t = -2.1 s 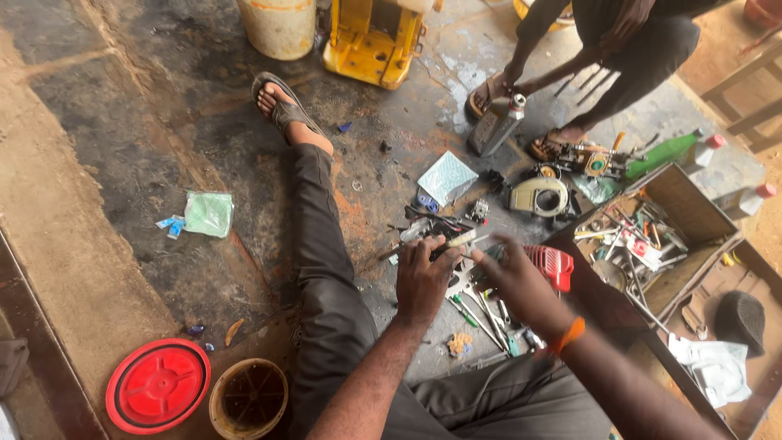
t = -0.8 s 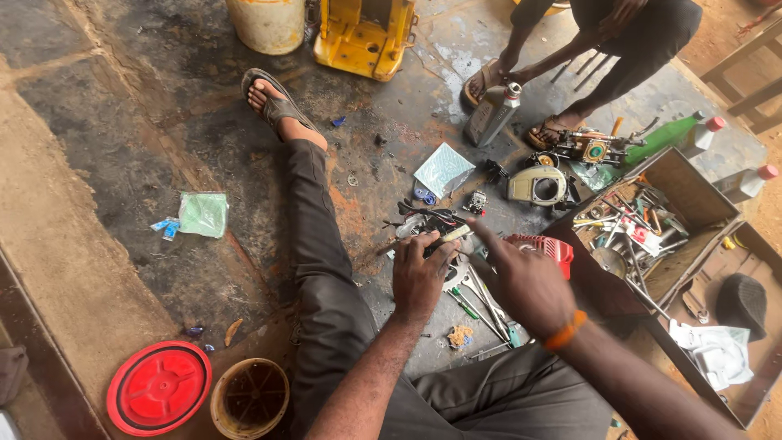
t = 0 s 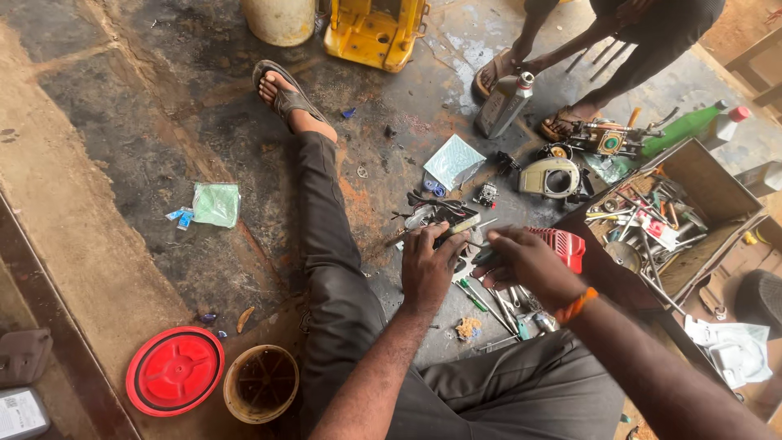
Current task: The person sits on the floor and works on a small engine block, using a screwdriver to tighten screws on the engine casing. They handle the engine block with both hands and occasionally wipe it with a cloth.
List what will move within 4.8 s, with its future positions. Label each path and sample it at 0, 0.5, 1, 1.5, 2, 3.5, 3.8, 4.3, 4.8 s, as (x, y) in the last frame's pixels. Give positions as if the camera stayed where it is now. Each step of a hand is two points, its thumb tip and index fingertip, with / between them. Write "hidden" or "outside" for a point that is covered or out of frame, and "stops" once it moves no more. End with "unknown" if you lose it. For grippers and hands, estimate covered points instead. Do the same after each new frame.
right hand: (485, 242)/(495, 223) (476, 267)/(493, 214) (488, 235)/(490, 224) (478, 266)/(497, 211) (480, 255)/(488, 225) (478, 256)/(496, 215) (483, 233)/(496, 211) (479, 254)/(497, 200) (475, 253)/(485, 217)

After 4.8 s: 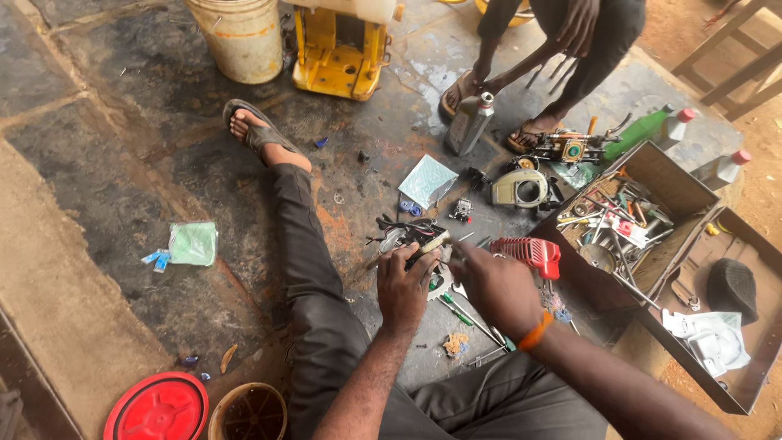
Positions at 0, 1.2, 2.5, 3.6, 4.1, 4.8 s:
teal T-handle screwdriver: (456, 258) (453, 255) (593, 367) (513, 365) (528, 349) (486, 280)
small dark screw: (422, 346) (422, 346) hidden (460, 343) (475, 323) (447, 265)
left hand: (433, 266)/(434, 251) (435, 264)/(431, 251) (432, 339)/(432, 332) (454, 342)/(457, 342) (465, 317)/(469, 318) (453, 282)/(441, 260)
right hand: (447, 270)/(454, 234) (443, 264)/(448, 240) (576, 370)/(596, 344) (532, 382)/(522, 366) (536, 369)/(531, 348) (498, 297)/(494, 283)

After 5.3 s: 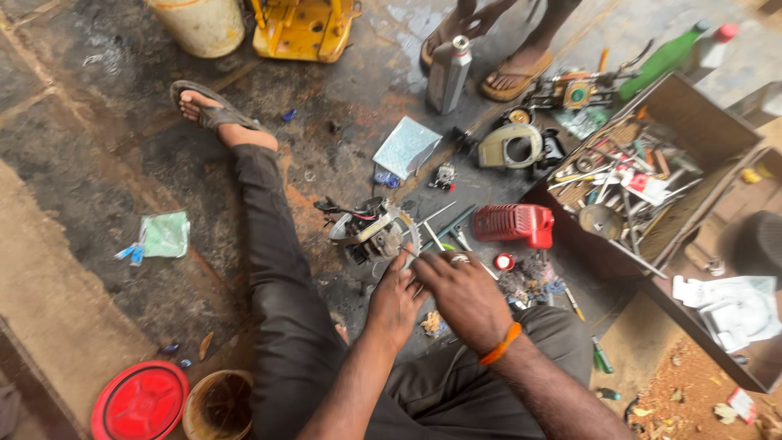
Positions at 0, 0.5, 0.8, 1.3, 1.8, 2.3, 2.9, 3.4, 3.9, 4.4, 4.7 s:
teal T-handle screwdriver: (418, 257) (415, 259) (412, 261) (397, 258) (416, 244) (418, 258) (415, 259) (415, 259) (419, 259) stops
small engine block with toothed disc: (373, 233) (373, 234) (372, 229) (366, 229) (363, 230) stops
left hand: (402, 266)/(410, 251) (405, 262)/(400, 238) (405, 255)/(402, 244) (403, 250)/(401, 240) stops
right hand: (440, 286)/(422, 265) (398, 262)/(417, 215) (396, 313)/(382, 241) (397, 291)/(377, 250) (419, 254)/(428, 207) (417, 262)/(444, 205) (420, 252)/(423, 223) (416, 281)/(415, 215) (420, 244)/(430, 225) (415, 274)/(440, 200) (422, 266)/(460, 198)

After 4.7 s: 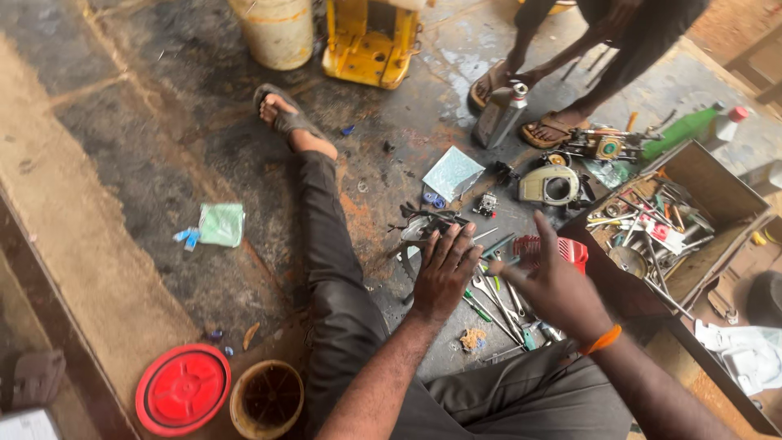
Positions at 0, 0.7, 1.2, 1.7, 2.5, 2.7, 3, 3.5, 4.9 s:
left hand: (474, 258)/(478, 247) (478, 259)/(478, 247) (474, 259)/(477, 247) (470, 258)/(478, 245) (481, 261)/(471, 230) stops
right hand: (500, 274)/(540, 217) (498, 268)/(537, 213) (511, 251)/(515, 232) (504, 282)/(521, 226) (500, 289)/(496, 234) (497, 266)/(488, 254) (503, 260)/(495, 244) (494, 278)/(531, 223) (498, 246)/(493, 235)

